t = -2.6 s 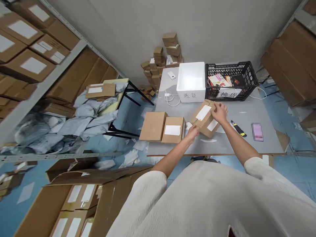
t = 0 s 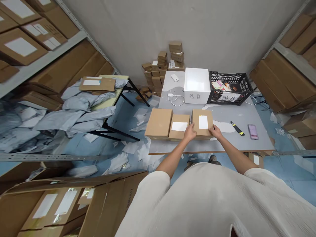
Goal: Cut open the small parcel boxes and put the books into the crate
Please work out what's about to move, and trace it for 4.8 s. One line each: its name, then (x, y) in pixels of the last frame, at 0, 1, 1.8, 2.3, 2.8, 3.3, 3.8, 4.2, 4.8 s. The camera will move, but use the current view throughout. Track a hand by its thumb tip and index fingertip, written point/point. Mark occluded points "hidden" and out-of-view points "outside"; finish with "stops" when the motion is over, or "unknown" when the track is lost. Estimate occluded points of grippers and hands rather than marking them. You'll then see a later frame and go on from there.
small taped cardboard parcel with white labels: (202, 123) (224, 122) (217, 125) (220, 128) (222, 123) (223, 124) (223, 124) stops
black and yellow utility knife: (238, 128) hidden hidden hidden hidden (236, 128) (232, 128) (238, 121) (224, 121)
left hand: (196, 132)/(195, 123) (223, 135)/(220, 128) (211, 131)/(208, 125) (210, 120)/(204, 117) (211, 123)/(206, 118) (214, 128)/(212, 124) (218, 130)/(216, 125) (219, 131)/(218, 126) (219, 131)/(220, 127)
right hand: (210, 129)/(209, 126) (231, 124)/(230, 116) (229, 124)/(229, 122) (231, 121)/(231, 118) (237, 121)/(236, 120) (240, 129)/(238, 129) (234, 132)/(235, 127) (241, 123)/(239, 123) (227, 122)/(224, 121)

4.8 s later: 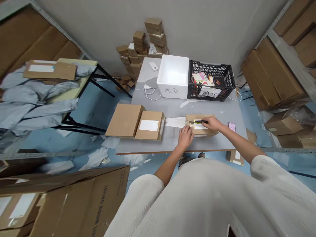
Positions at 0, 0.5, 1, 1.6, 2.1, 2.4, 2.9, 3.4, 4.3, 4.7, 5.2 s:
black and yellow utility knife: (200, 122) (199, 122) (198, 123) (199, 124) (202, 123) (208, 122) (226, 123) (231, 123) (224, 127) stops
left hand: (193, 134)/(194, 129) (192, 133)/(194, 129) (191, 134)/(193, 130) (190, 133)/(192, 129) (190, 134)/(192, 128) (190, 134)/(192, 128) (189, 134)/(191, 128) (208, 135)/(207, 125) (209, 135)/(208, 126) (208, 134)/(208, 125) (204, 124)/(206, 116)
right hand: (202, 124)/(200, 122) (200, 124)/(199, 123) (200, 125)/(199, 124) (202, 124)/(202, 125) (206, 124)/(206, 124) (212, 124)/(212, 124) (230, 125)/(229, 125) (232, 126)/(232, 128) (226, 129)/(226, 132) (224, 130)/(222, 132) (226, 127)/(223, 128)

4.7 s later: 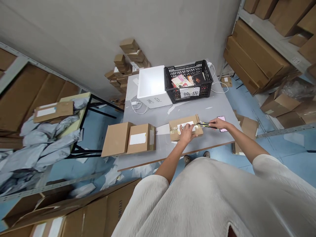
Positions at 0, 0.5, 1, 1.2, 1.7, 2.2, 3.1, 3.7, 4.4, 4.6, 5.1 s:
black and yellow utility knife: (208, 124) (210, 122) (205, 124) (206, 123) (216, 117) (193, 114) (204, 119) (208, 119) (208, 124) (210, 121) (206, 123)
left hand: (196, 134)/(194, 125) (189, 125)/(190, 117) (190, 123)/(189, 116) (190, 123)/(189, 116) (190, 125)/(190, 116) (187, 135)/(184, 127) (197, 123)/(189, 114) (193, 132)/(194, 120) (191, 133)/(194, 122) (192, 128)/(193, 119) (190, 122)/(190, 114)
right hand: (207, 127)/(209, 129) (211, 122)/(210, 124) (208, 127)/(206, 122) (209, 127)/(206, 121) (215, 122)/(213, 115) (194, 117)/(193, 114) (203, 122)/(203, 121) (208, 121)/(210, 122) (207, 125)/(211, 126) (210, 124)/(213, 125) (209, 126)/(206, 122)

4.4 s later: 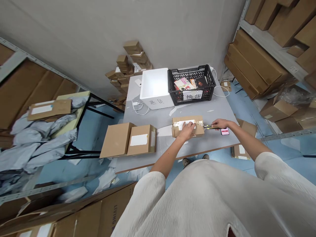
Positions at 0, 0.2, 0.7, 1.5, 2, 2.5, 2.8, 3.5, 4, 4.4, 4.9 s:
small taped cardboard parcel with white labels: (188, 126) (188, 126) (188, 126) (188, 126) (188, 125) (196, 132) (194, 124) (196, 130) (196, 126) stops
black and yellow utility knife: (211, 126) (212, 124) (209, 126) (215, 119) (204, 124) (213, 119) (211, 121) (214, 120) (213, 118) (193, 124) (190, 123)
left hand: (194, 135)/(197, 125) (195, 131)/(196, 121) (193, 125)/(193, 117) (193, 126)/(191, 117) (182, 136)/(176, 124) (186, 128)/(180, 123) (184, 131)/(181, 125) (185, 131)/(180, 128) (185, 132)/(186, 128) (186, 133)/(188, 128) (186, 133)/(189, 128)
right hand: (210, 128)/(214, 129) (213, 126)/(216, 128) (211, 129)/(208, 125) (214, 122)/(215, 119) (203, 126)/(204, 124) (211, 120)/(212, 120) (210, 123)/(211, 124) (213, 122)/(214, 123) (211, 118)/(210, 117) (195, 125)/(194, 124) (191, 125)/(192, 124)

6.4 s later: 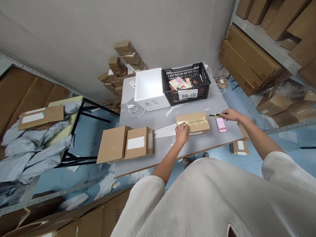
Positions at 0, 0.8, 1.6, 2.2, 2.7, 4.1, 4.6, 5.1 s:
small taped cardboard parcel with white labels: (193, 122) (192, 123) (192, 123) (192, 123) (192, 122) (189, 124) (185, 127) (181, 127)
black and yellow utility knife: (217, 115) (214, 118) (214, 121) (212, 120) (211, 120) (198, 115) (195, 125) (199, 117)
left hand: (187, 132)/(190, 126) (203, 131)/(201, 122) (202, 130)/(201, 120) (196, 121)/(195, 113) (197, 120)/(195, 113) (183, 130)/(182, 125) (183, 123)/(180, 120) (192, 129)/(185, 117)
right hand: (219, 115)/(222, 118) (216, 118)/(215, 119) (216, 122)/(219, 123) (215, 123)/(212, 119) (214, 122)/(212, 118) (199, 118)/(199, 116) (197, 128)/(197, 127) (199, 121)/(201, 120)

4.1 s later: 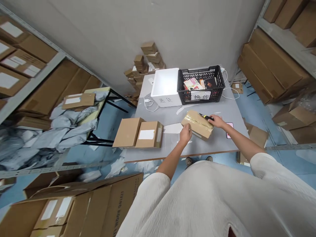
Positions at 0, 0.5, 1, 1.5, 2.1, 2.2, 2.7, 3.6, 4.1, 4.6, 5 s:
small taped cardboard parcel with white labels: (197, 124) (193, 127) (189, 126) (188, 125) (191, 124) (190, 124) (192, 124) (194, 125) stops
black and yellow utility knife: (207, 117) (203, 127) (208, 120) (209, 120) (213, 123) (212, 123) (215, 126) (215, 124) (216, 123) (215, 121) (219, 127)
left hand: (190, 130)/(191, 124) (191, 123)/(189, 119) (199, 130)/(194, 118) (195, 133)/(199, 121) (198, 134)/(201, 124) (197, 134)/(201, 124) (199, 133)/(202, 124) (198, 124)/(197, 114) (198, 123)/(197, 115) (198, 125)/(197, 116) (197, 126)/(198, 119)
right hand: (208, 120)/(208, 119) (204, 130)/(205, 128) (208, 123)/(209, 122) (209, 122)/(210, 124) (214, 125)/(214, 126) (213, 124)/(213, 124) (213, 129)/(217, 131) (216, 127)/(214, 123) (216, 126)/(214, 122) (216, 124)/(214, 119) (220, 130)/(221, 128)

